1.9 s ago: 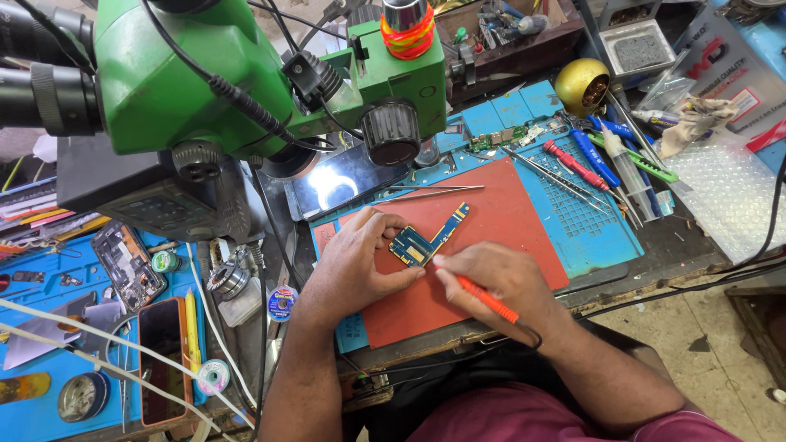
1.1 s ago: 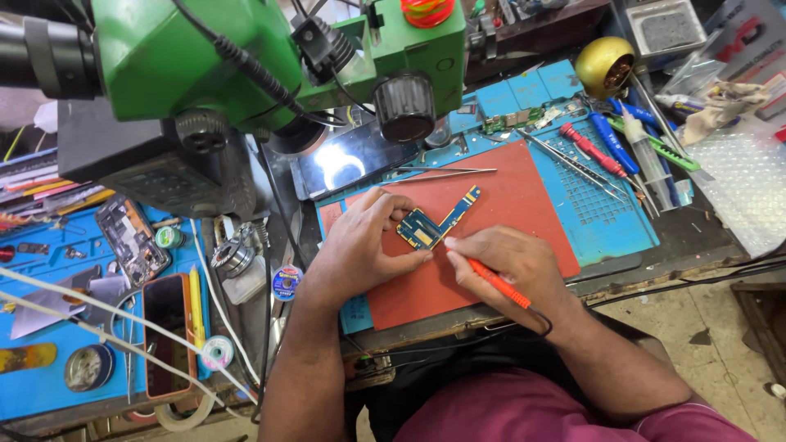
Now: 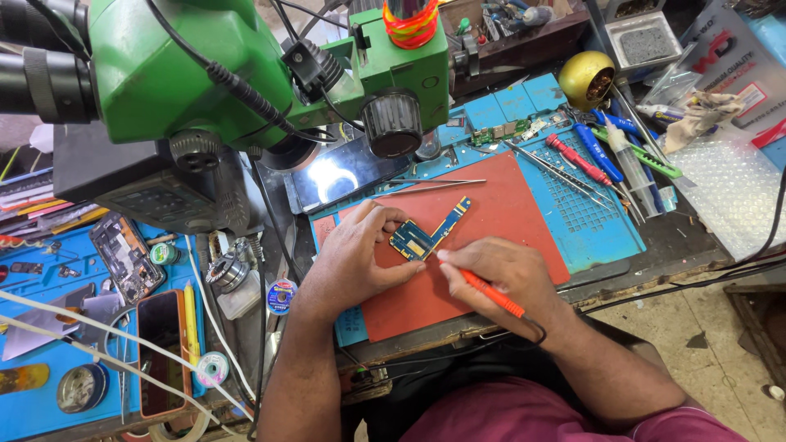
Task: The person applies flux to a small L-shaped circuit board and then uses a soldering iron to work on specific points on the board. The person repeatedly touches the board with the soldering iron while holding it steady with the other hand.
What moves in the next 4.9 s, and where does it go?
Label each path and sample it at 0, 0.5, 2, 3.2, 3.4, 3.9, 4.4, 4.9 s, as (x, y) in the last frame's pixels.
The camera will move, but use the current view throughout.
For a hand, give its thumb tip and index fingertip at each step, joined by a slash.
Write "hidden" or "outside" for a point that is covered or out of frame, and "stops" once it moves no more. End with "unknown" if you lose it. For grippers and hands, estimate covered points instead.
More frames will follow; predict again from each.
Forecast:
orange-handled soldering iron: (486, 289) (489, 285) (491, 292) (495, 290) (495, 291) (493, 295) (492, 294) (506, 274)
right hand: (450, 272)/(446, 254) (450, 273)/(446, 254) (453, 273)/(452, 256) (457, 274)/(454, 257) (457, 273)/(455, 256) (456, 274)/(454, 258) (456, 274)/(455, 259) (469, 258)/(465, 239)

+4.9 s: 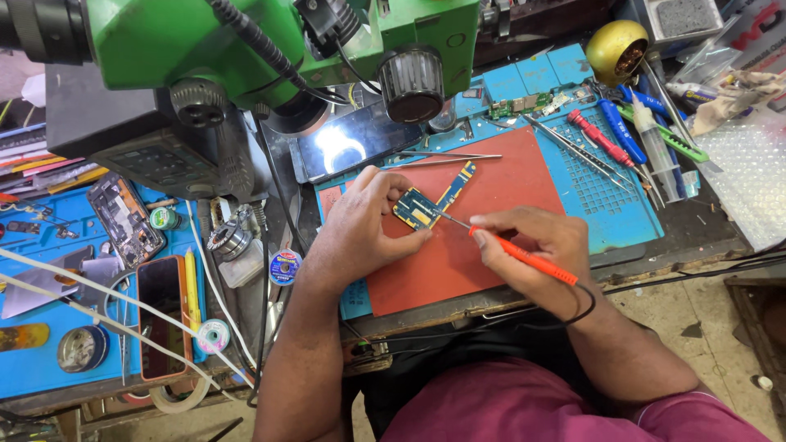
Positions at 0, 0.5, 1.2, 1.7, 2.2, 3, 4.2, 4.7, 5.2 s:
L-shaped blue circuit board: (425, 209) (424, 206) (427, 213) (423, 216) (428, 205) (425, 190) (443, 195) (440, 212) (444, 211)
orange-handled soldering iron: (518, 254) (502, 252) (520, 157) (591, 177) (654, 207) (543, 191) (557, 189) (562, 231) (539, 242)
long metal tweezers: (450, 157) (450, 157) (443, 156) (509, 159) (555, 141) (545, 133) stops
left hand: (427, 237)/(407, 189) (424, 235)/(406, 189) (422, 243)/(408, 196) (420, 243)/(407, 194) (431, 233)/(405, 187) (426, 221)/(415, 169) (438, 224)/(429, 192) (421, 237)/(435, 200) (425, 236)/(439, 192)
right hand: (480, 236)/(477, 217) (469, 240)/(466, 220) (498, 152)/(499, 130) (565, 179)/(573, 150) (620, 184)/(613, 154) (497, 188)/(488, 189) (514, 199)/(507, 191) (506, 224)/(498, 209) (498, 231)/(495, 217)

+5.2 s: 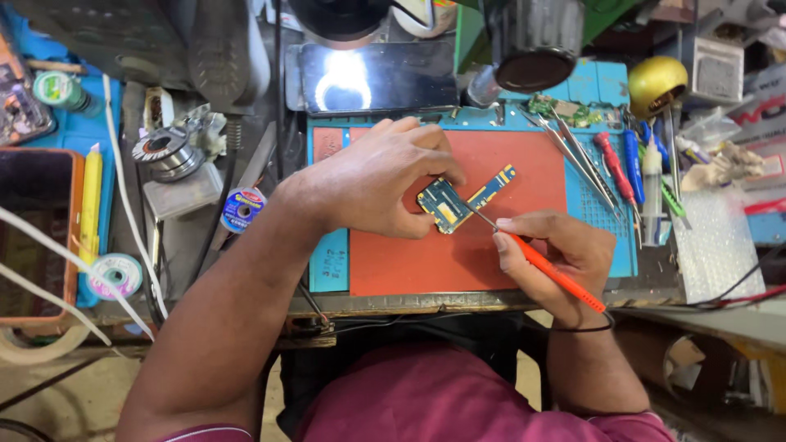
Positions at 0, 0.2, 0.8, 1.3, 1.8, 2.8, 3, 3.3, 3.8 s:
orange-handled soldering iron: (543, 264) (527, 263) (520, 265) (525, 264) (521, 271) (520, 282) (523, 281) (524, 278) (529, 274)
left hand: (427, 226)/(456, 183) (427, 225)/(454, 175) (430, 220)/(466, 149) (425, 224)/(466, 150) (426, 223)/(467, 152) (426, 224)/(460, 170) stops
right hand: (502, 241)/(505, 226) (483, 235)/(485, 218) (477, 234)/(481, 216) (475, 239)/(479, 222) (479, 240)/(482, 223) (478, 247)/(485, 232) stops

